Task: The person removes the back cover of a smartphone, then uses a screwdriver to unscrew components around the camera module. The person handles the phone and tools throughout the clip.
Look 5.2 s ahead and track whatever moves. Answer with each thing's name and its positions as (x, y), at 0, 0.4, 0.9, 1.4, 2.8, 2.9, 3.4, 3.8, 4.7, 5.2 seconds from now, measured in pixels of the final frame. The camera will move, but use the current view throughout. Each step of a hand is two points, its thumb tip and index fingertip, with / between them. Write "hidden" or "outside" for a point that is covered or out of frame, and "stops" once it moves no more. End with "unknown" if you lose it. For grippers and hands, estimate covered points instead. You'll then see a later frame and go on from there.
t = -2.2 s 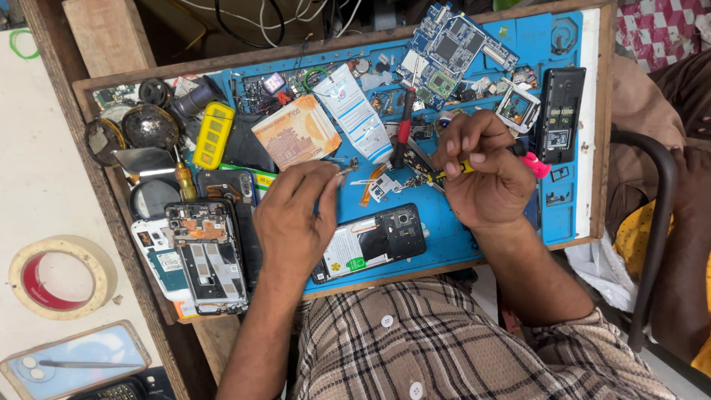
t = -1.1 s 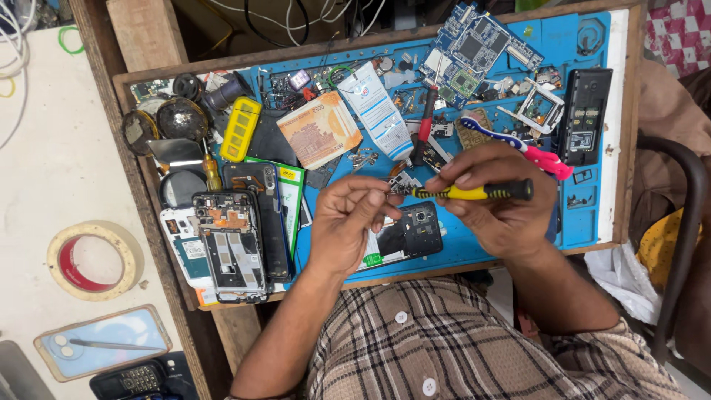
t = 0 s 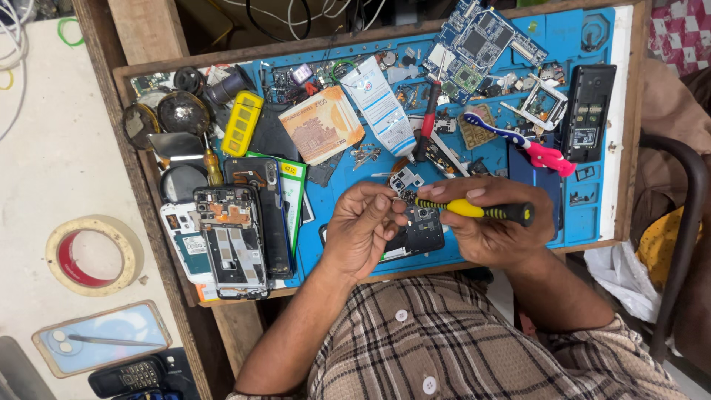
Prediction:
yellow and black precision screwdriver: (465, 208) (531, 194) (490, 224) (441, 225) (418, 214) (408, 225) (405, 225) (414, 220) (485, 181) (479, 180)
left hand: (380, 198)/(389, 195) (407, 259)/(396, 203) (392, 266)/(391, 221) (389, 267)/(399, 224) (393, 265)/(402, 227) (393, 264)/(402, 224) (393, 266)/(404, 224) (394, 268)/(405, 226) (409, 235)/(400, 220) (402, 228)/(401, 216)
right hand: (445, 214)/(479, 186) (513, 202)/(548, 176) (478, 230)/(529, 222) (428, 224)/(475, 229) (408, 242)/(433, 215) (410, 243)/(421, 222) (405, 243)/(417, 219) (403, 245)/(419, 217) (486, 193)/(534, 157) (477, 191)/(526, 156)

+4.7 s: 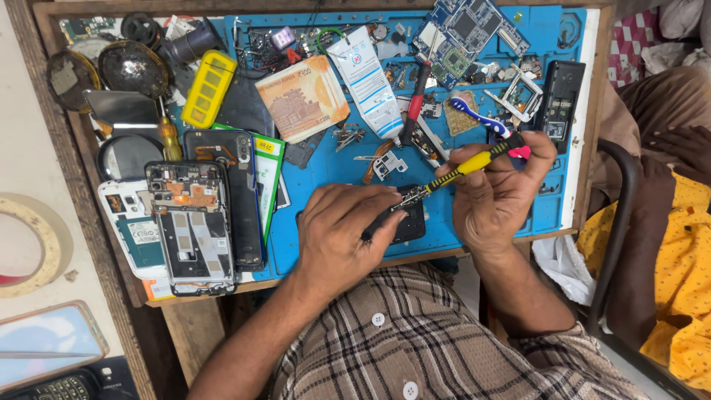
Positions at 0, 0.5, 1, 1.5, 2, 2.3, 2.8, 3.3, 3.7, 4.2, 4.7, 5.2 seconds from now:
yellow and black precision screwdriver: (473, 163) (469, 162) (473, 175) (470, 211) (475, 208) (474, 204) (481, 204) (440, 224) (438, 224) (423, 239) (430, 220) (428, 219)
left hand: (402, 216)/(395, 199) (395, 209)/(395, 196) (380, 199)/(389, 195) (363, 194)/(375, 190) (365, 194)/(375, 191) (366, 195)/(376, 189) (364, 200)/(381, 176) (386, 244)/(383, 219) (386, 244)/(381, 220) (386, 243)/(387, 205) (387, 248)/(387, 206) (381, 252)/(387, 207)
right hand: (476, 175)/(519, 141) (468, 172)/(512, 140) (471, 189)/(530, 155) (454, 211)/(524, 218) (463, 213)/(535, 213) (463, 211)/(535, 207) (474, 207)/(541, 207) (432, 229)/(477, 231) (430, 232)/(475, 233) (404, 253)/(439, 251) (406, 242)/(447, 228) (406, 245)/(447, 223)

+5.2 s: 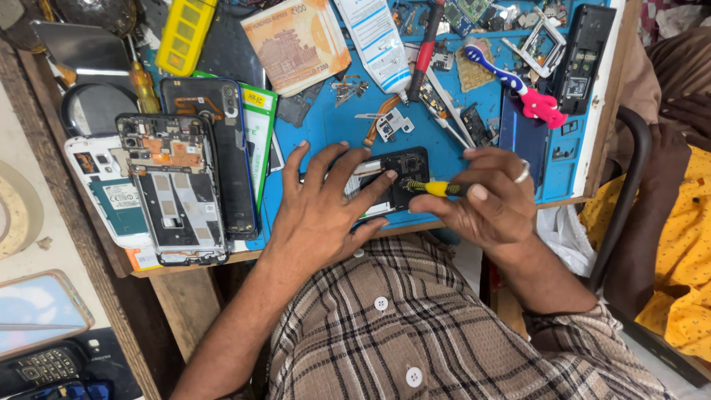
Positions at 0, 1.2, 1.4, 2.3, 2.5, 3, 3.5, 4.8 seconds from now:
yellow and black precision screwdriver: (437, 189) (425, 195) (421, 202) (516, 143) (507, 140) (485, 149) (483, 126) (480, 122)
left hand: (382, 226)/(389, 176) (385, 217)/(381, 180) (386, 217)/(382, 180) (429, 255)/(405, 254) (414, 218)/(400, 196) (418, 187)/(411, 168) (406, 177)/(401, 158) (412, 167)/(406, 142)
right hand: (410, 218)/(459, 193) (406, 209)/(444, 196) (409, 216)/(438, 202) (521, 157)/(581, 119) (510, 155)/(565, 114) (465, 165)/(539, 124) (465, 136)/(538, 90) (461, 131)/(529, 92)

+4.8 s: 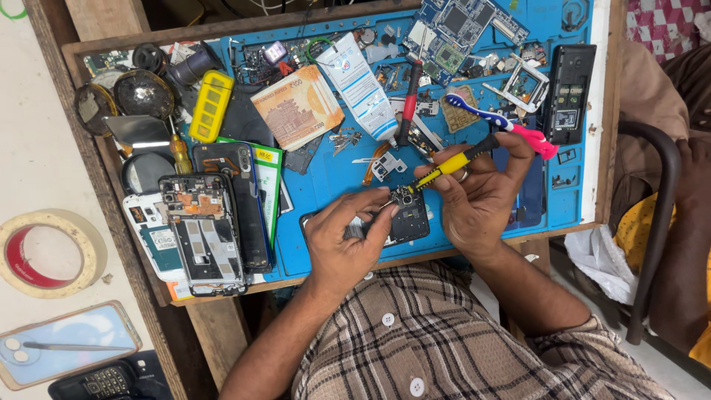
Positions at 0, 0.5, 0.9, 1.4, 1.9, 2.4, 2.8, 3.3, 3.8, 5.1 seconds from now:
yellow and black precision screwdriver: (453, 163) (453, 166) (450, 168) (454, 180) (440, 208) (441, 197) (438, 200) (439, 200) (459, 180) (464, 160)
left hand: (393, 208)/(384, 188) (393, 204)/(383, 194) (393, 207)/(383, 194) (398, 211)/(389, 202) (392, 212)/(389, 203) (393, 213)/(385, 212) (395, 210)/(388, 202) (385, 211)/(381, 202) (383, 209)/(382, 200) (390, 206)/(383, 193)
right hand: (437, 173)/(494, 135) (435, 167)/(497, 127) (436, 169)/(496, 132) (435, 178)/(501, 149) (421, 202)/(475, 206) (424, 201)/(481, 187) (423, 204)/(478, 196) (423, 204)/(478, 196) (441, 176)/(513, 153) (452, 160)/(509, 123)

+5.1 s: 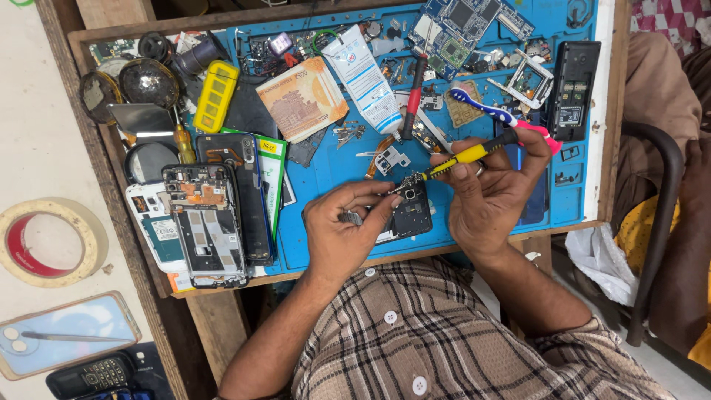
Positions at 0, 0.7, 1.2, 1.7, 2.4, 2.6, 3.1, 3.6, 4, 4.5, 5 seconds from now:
yellow and black precision screwdriver: (470, 154) (472, 190) (467, 200) (462, 207) (482, 202) (475, 197) (460, 199) (441, 198) (442, 186) stops
left hand: (394, 200)/(387, 187) (386, 201)/(382, 194) (385, 201)/(383, 195) (388, 201)/(384, 194) (402, 247)/(394, 204) stops
right hand: (457, 153)/(516, 117) (454, 198)/(529, 179) (450, 207)/(520, 197) (446, 209)/(507, 210) (465, 206)/(521, 212) (460, 202)/(513, 206) (442, 206)/(489, 203) (428, 215)/(463, 191) (424, 212)/(466, 179) (431, 212)/(466, 181) (426, 211)/(469, 186)

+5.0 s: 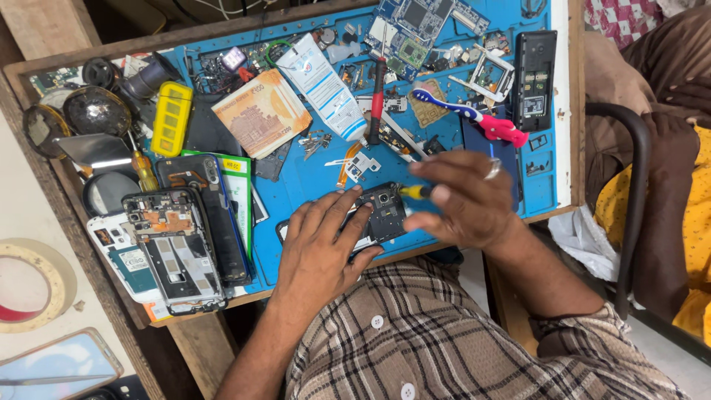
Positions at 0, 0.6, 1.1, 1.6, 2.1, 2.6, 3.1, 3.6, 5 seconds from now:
yellow and black precision screwdriver: (414, 192) (462, 159) (443, 155) (441, 155) (442, 176) (443, 175) (463, 170) (460, 160) (445, 185)
left hand: (379, 253)/(367, 208) (390, 225)/(374, 198) (385, 202)/(373, 188) (383, 201)/(375, 185) (376, 199)/(375, 195) (379, 201)/(374, 192) (372, 200)/(368, 192) (380, 200)/(374, 183) (370, 204)/(365, 194)
right hand: (400, 214)/(435, 187) (463, 166)/(511, 132) (439, 153)/(488, 110) (435, 153)/(487, 109) (432, 170)/(489, 156) (437, 175)/(490, 159) (453, 169)/(515, 148) (456, 156)/(518, 128) (441, 194)/(495, 178)

